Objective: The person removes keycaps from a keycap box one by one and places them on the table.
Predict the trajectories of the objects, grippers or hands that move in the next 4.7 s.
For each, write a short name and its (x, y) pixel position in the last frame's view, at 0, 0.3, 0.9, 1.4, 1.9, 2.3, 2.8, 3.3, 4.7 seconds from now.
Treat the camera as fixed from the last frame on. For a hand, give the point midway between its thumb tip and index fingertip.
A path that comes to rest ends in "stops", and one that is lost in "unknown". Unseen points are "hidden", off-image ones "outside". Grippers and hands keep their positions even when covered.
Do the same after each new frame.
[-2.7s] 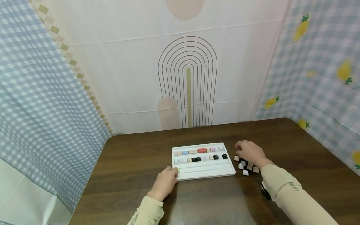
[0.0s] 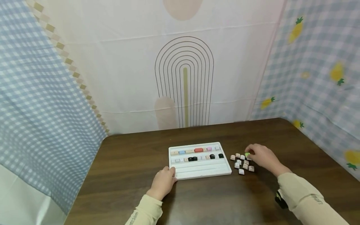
green keycap: (247, 154) (254, 162) stops
black keycap: (221, 156) (221, 156) (221, 156) (221, 156) (220, 156) (225, 149) (242, 147) (244, 151) (244, 153)
right hand: (246, 154) (253, 162) (244, 151) (222, 156) (221, 156) (226, 151) (241, 149) (244, 153) (217, 157)

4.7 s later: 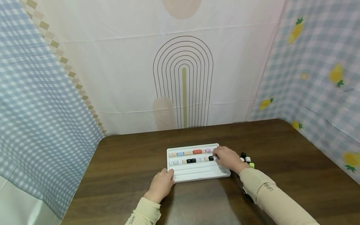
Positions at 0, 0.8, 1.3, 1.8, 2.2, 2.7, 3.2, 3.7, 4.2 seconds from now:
white keycap: (215, 157) (225, 151) (250, 154) (254, 162) stops
right hand: (216, 159) (225, 151) (250, 154) (255, 163) (256, 160) (232, 152) (212, 157) stops

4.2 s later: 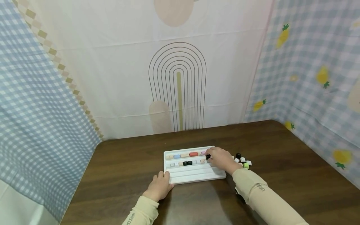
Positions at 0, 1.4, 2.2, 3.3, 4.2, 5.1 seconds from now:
black keycap: (208, 157) (231, 153) stops
peach keycap: (202, 161) (202, 161) (202, 161) (202, 159) (243, 152) (243, 154)
right hand: (208, 157) (232, 151) (205, 157) (204, 160) (242, 152) (234, 146)

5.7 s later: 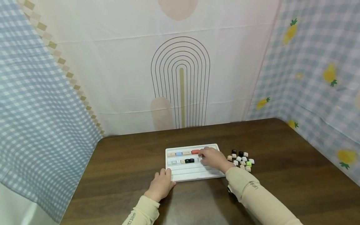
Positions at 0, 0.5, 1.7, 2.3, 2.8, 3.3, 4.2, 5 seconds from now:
white keycap: (200, 159) (199, 159) (249, 152) (254, 167) stops
pale lavender keycap: (196, 160) (196, 160) (196, 160) (196, 160) (196, 160) (196, 160) (195, 158) (246, 148)
right hand: (201, 159) (200, 159) (248, 153) (254, 168) (241, 155) (206, 156) (196, 159) (244, 148)

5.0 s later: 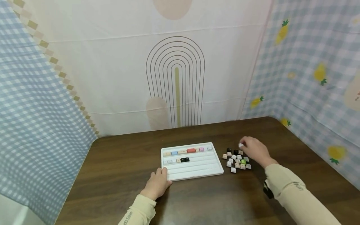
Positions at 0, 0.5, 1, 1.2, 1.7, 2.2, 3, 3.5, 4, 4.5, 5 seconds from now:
pale lavender keycap: (241, 146) (245, 153) stops
black keycap: (187, 159) (187, 159) (187, 159) (187, 159) (187, 159) (187, 158) (202, 149) (244, 151) (250, 163) stops
right hand: (239, 146) (245, 154) (245, 154) (243, 150) (207, 153) (188, 160) (202, 151) (242, 153) (251, 162) (245, 152) (205, 154)

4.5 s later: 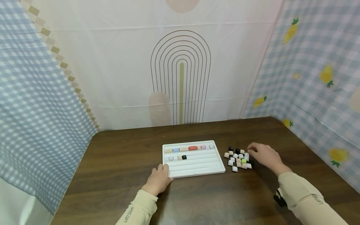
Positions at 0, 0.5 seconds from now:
right hand: (247, 151) (207, 152)

